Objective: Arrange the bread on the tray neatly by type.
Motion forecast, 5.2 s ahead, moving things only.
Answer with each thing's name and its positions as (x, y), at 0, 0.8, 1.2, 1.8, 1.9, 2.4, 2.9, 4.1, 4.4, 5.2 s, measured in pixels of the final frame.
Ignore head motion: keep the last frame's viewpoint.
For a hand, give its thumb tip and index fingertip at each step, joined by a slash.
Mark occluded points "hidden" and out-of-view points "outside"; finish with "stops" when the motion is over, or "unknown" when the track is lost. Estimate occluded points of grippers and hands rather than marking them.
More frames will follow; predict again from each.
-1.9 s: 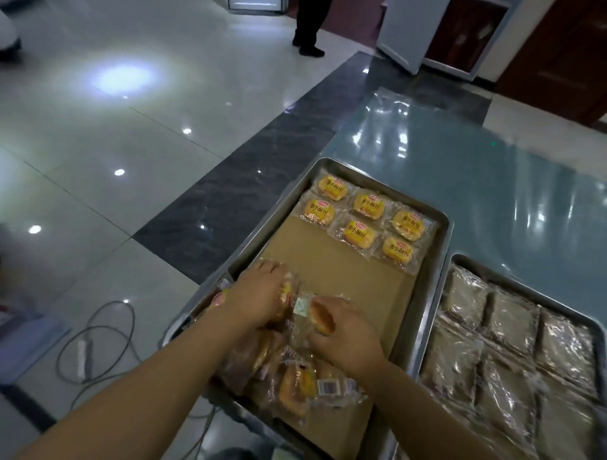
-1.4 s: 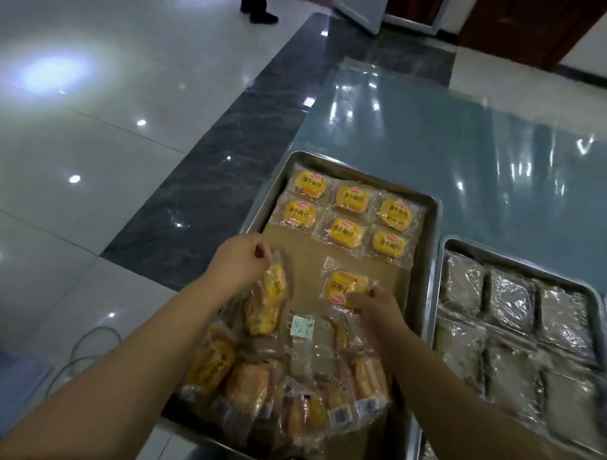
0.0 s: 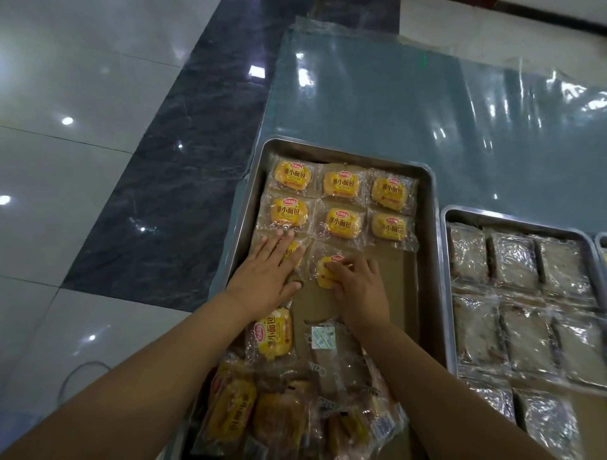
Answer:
yellow wrapped bun: (330, 271) (337, 275) (350, 274) (344, 265) (345, 265) (339, 267) stops
yellow wrapped bun: (273, 334) (290, 321) (392, 271) (387, 278) stops
brown wrapped bread slice: (335, 359) (335, 359) (335, 359) (335, 359) (335, 359) (348, 387) (473, 380) (603, 454) outside outside
yellow wrapped bun: (399, 377) (399, 377) (399, 377) (399, 377) (399, 377) (399, 377) (399, 377) (399, 377) (399, 377) (386, 388)
left hand: (302, 279)/(303, 238) (286, 320)/(306, 294) (347, 281)/(364, 248) (344, 288)/(362, 258) (348, 295)/(360, 271) (338, 352)/(337, 338) (474, 330)/(462, 332) outside/(601, 445) outside/(589, 421) (347, 363)/(336, 325)
right hand: (339, 284)/(331, 262) (320, 317)/(322, 299) (412, 279)/(410, 282) (415, 289)/(418, 271) (399, 295)/(398, 292) (366, 367)/(371, 366) (473, 391)/(468, 379) outside outside (383, 389)/(386, 363)

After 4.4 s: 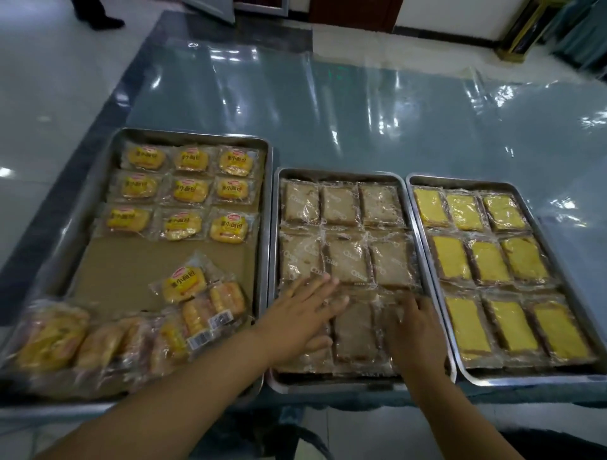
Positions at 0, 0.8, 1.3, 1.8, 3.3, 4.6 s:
yellow wrapped bun: (184, 283) (187, 281) (126, 263) (108, 255) stops
yellow wrapped bun: (228, 299) (209, 309) (197, 315) (177, 251) (157, 266) (152, 261)
yellow wrapped bun: (199, 317) (199, 317) (199, 317) (199, 317) hidden (208, 308)
left hand: (332, 336)/(348, 293) (168, 293)/(164, 266) (97, 260)/(107, 242) (92, 268)/(111, 246) (86, 275)/(113, 252) (179, 296)/(202, 279)
right hand: (391, 314)/(396, 304) (179, 298)/(192, 282) (187, 277)/(197, 283) (179, 255)/(181, 251) (162, 283)/(156, 253) (203, 305)/(207, 297)

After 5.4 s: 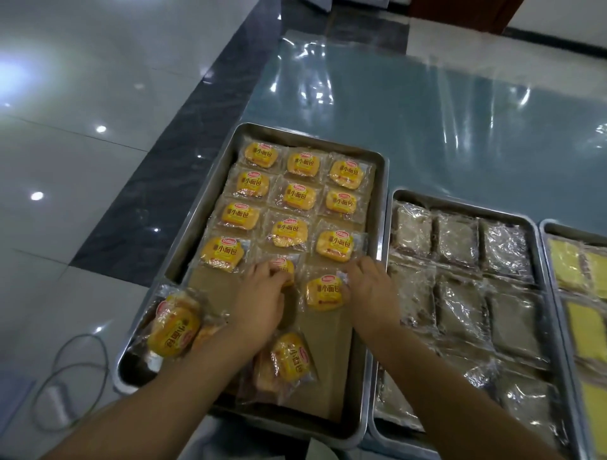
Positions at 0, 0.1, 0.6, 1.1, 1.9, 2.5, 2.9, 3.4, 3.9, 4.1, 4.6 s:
yellow wrapped bun: (290, 357) (290, 357) (290, 357) (299, 348) (332, 330) hidden hidden hidden (326, 332) stops
yellow wrapped bun: (267, 374) (267, 374) (267, 374) (267, 374) (271, 352) (290, 347) (275, 314) (267, 313) stops
yellow wrapped bun: (256, 354) (256, 354) (256, 354) (256, 354) (256, 354) (256, 354) (256, 354) (256, 354) (256, 354) (259, 352) (314, 361)
yellow wrapped bun: (231, 354) (231, 354) (231, 354) (231, 354) (231, 354) (231, 354) (231, 354) (231, 354) (238, 348) (233, 339) (236, 344)
left hand: (280, 289)/(292, 270) (280, 294)/(292, 271) (272, 298)/(284, 279) (262, 323)/(270, 312) (264, 322)/(260, 327) (248, 317)/(258, 319) (238, 300)/(243, 288) (235, 321)/(256, 301) (219, 394)/(225, 336) (196, 367)/(211, 341) (203, 334)/(210, 339)
right hand: (343, 286)/(344, 271) (325, 298)/(326, 273) (317, 306)/(317, 296) (281, 363)/(299, 318) (285, 329)/(287, 311) (290, 320)/(301, 329) (291, 320)/(297, 322) (284, 314)/(284, 319) (255, 370)/(253, 360) (250, 366)/(251, 365) (312, 354)/(309, 365)

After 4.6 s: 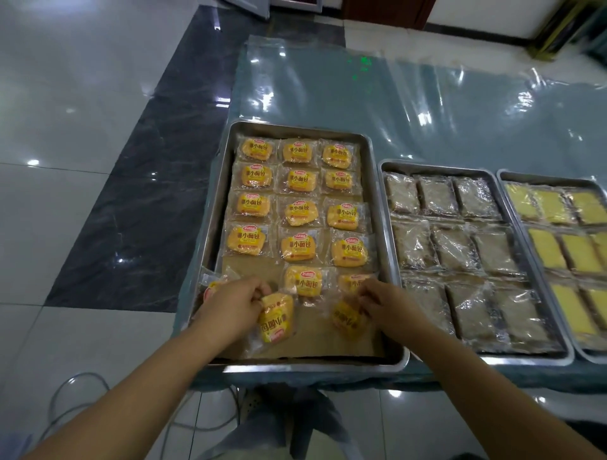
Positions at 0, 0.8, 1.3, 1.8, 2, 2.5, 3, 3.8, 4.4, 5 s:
yellow wrapped bun: (304, 281) (304, 281) (304, 281) (304, 281) (304, 281) (304, 281) (304, 281) (296, 278) (290, 276) (305, 277)
yellow wrapped bun: (348, 316) (370, 321) (359, 327) (348, 329) (350, 329) (355, 328) stops
yellow wrapped bun: (276, 317) (306, 316) (308, 338) (311, 334) (304, 334) stops
yellow wrapped bun: (214, 292) (214, 292) (214, 292) (214, 292) (214, 292) (229, 317) (285, 267) (239, 276) stops
yellow wrapped bun: hidden (211, 298) (211, 298) (211, 298) (211, 298) (211, 295) (235, 294) (229, 325) (234, 321) (240, 318)
left hand: (262, 301)/(273, 299) (310, 334)/(292, 298) (295, 344)/(287, 338) (308, 345)/(320, 332) (293, 328)/(304, 323) (209, 295)/(197, 284) (249, 308)/(234, 284) (227, 334)/(243, 315) (245, 316)/(253, 284) (316, 283)/(317, 238)
right hand: (357, 298)/(358, 306) (371, 343)/(371, 352) (368, 341)/(362, 322) (346, 335)/(342, 323) (334, 325)/(332, 322) (235, 319)/(235, 280) (301, 254)/(303, 263) (258, 266)/(242, 255) (304, 297)/(297, 277) (329, 293)/(352, 260)

